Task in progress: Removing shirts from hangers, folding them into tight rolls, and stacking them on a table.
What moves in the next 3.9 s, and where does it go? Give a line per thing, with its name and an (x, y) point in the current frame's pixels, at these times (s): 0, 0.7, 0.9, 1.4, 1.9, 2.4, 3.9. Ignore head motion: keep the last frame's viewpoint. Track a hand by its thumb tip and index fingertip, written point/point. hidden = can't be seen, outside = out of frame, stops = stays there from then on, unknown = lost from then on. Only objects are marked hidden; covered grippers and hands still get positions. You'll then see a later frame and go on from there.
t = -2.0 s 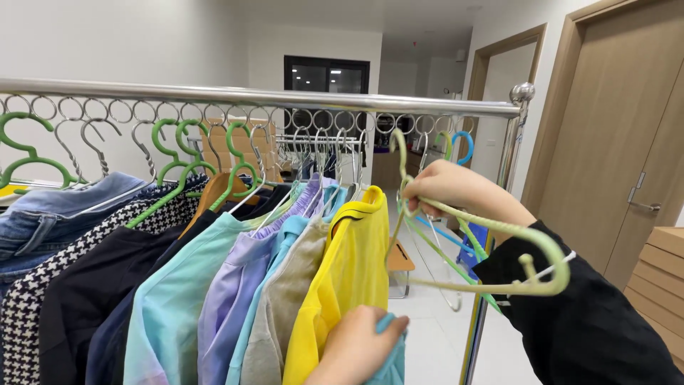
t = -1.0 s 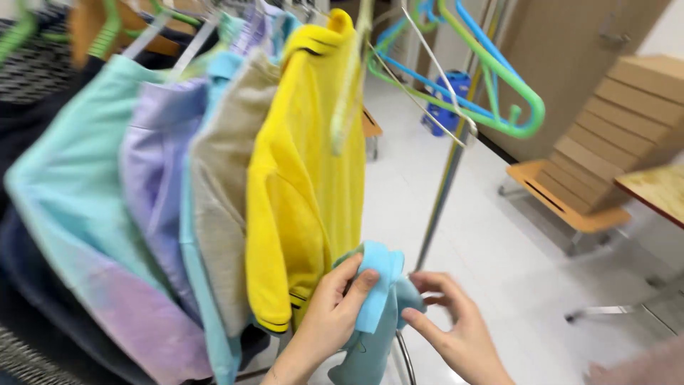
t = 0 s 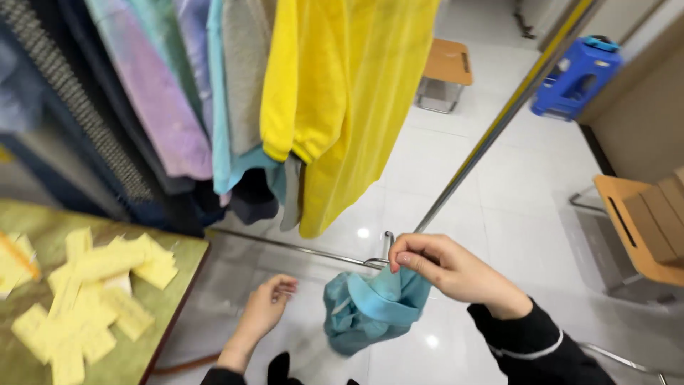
light blue polo shirt: (374, 308) (384, 355) (334, 377) outside outside outside outside
left hand: (281, 298)/(296, 285) (316, 382)/outside outside outside unknown
right hand: (397, 254)/(394, 273) (424, 271)/(421, 285) (396, 308)/(374, 286) (253, 373)/(213, 370) outside outside outside

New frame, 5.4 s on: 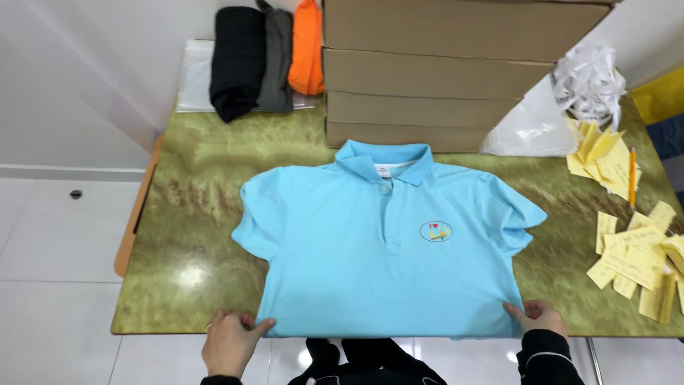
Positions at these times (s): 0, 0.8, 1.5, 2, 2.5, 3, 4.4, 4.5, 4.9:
left hand: (272, 322)/(255, 331) (237, 254)/(203, 253) (236, 227)/(238, 243) (232, 239)/(226, 242) (304, 240)/(292, 205) (323, 218)/(315, 192) (319, 214)/(305, 191) (319, 214)/(305, 190) (290, 200)/(269, 186)
right hand: (505, 304)/(523, 311) (409, 229)/(409, 221) (410, 230)/(409, 223) (410, 227)/(408, 222) (410, 229)/(408, 224) (509, 217)/(550, 215) (524, 207)/(533, 206) (493, 207)/(495, 210) (487, 196)/(497, 187)

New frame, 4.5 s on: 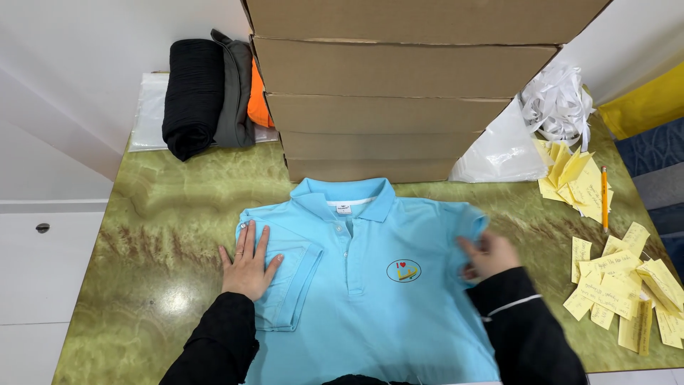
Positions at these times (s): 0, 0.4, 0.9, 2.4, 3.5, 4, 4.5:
light blue polo shirt: (366, 294) (356, 288) (351, 277) (350, 314) (351, 332) (343, 343) (343, 339)
left hand: (281, 254)/(267, 228) (253, 238)/(230, 224) (253, 224)/(254, 214) (249, 282)/(235, 280) (244, 314)/(238, 299) (243, 337)/(226, 331) (222, 332)/(229, 308)
right hand: (462, 238)/(466, 239) (456, 226)/(467, 214) (441, 213)/(445, 203) (443, 264)/(442, 257) (442, 298)/(437, 265) (449, 314)/(446, 295) (455, 301)/(452, 287)

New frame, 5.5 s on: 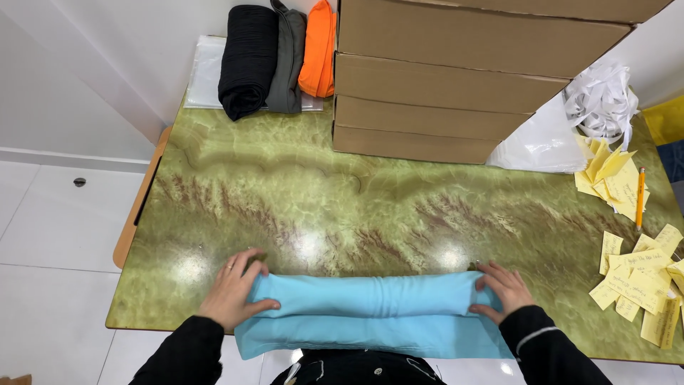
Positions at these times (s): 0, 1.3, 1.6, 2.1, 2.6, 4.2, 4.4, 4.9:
light blue polo shirt: (369, 312) (386, 270) (457, 266) (456, 269) (438, 274) (320, 29) stops
left hand: (279, 308)/(263, 278) (341, 265)/(337, 245) (491, 284)/(477, 265) (448, 276)/(443, 245) (439, 291)/(420, 286) (323, 11)/(297, 26) (318, 27)/(295, 27) (307, 116)/(320, 107)
right hand: (470, 311)/(479, 293) (399, 257)/(383, 257) (416, 263)/(405, 256) (458, 282)/(451, 285) (437, 277)/(438, 279) unknown

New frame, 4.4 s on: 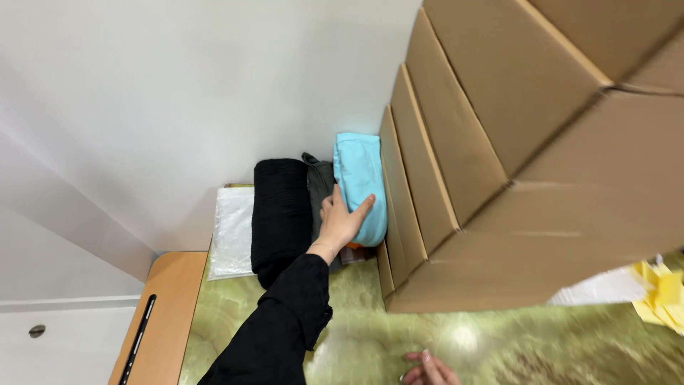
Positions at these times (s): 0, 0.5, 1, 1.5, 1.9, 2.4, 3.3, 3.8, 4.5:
light blue polo shirt: (361, 187) (355, 206) stops
left hand: (372, 198)/(334, 185) (426, 369)/(427, 337) outside outside outside unknown

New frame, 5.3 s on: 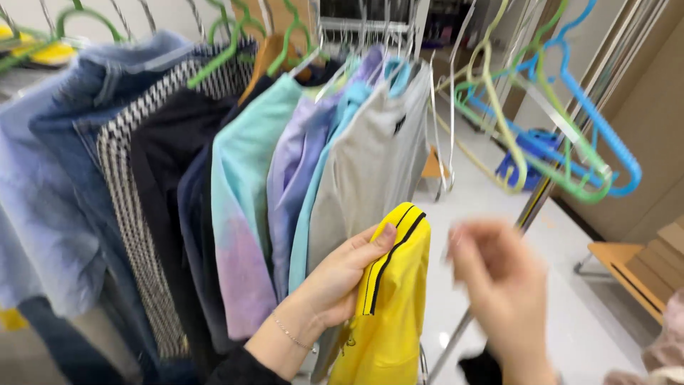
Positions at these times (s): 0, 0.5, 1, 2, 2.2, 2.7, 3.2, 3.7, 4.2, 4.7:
yellow polo shirt with black trim: (387, 305) outside outside outside outside hidden hidden outside outside outside
left hand: (394, 228)/(417, 233) outside/(379, 369) outside unknown
right hand: (454, 233)/(454, 237) outside (417, 378)/outside outside outside outside outside outside unknown

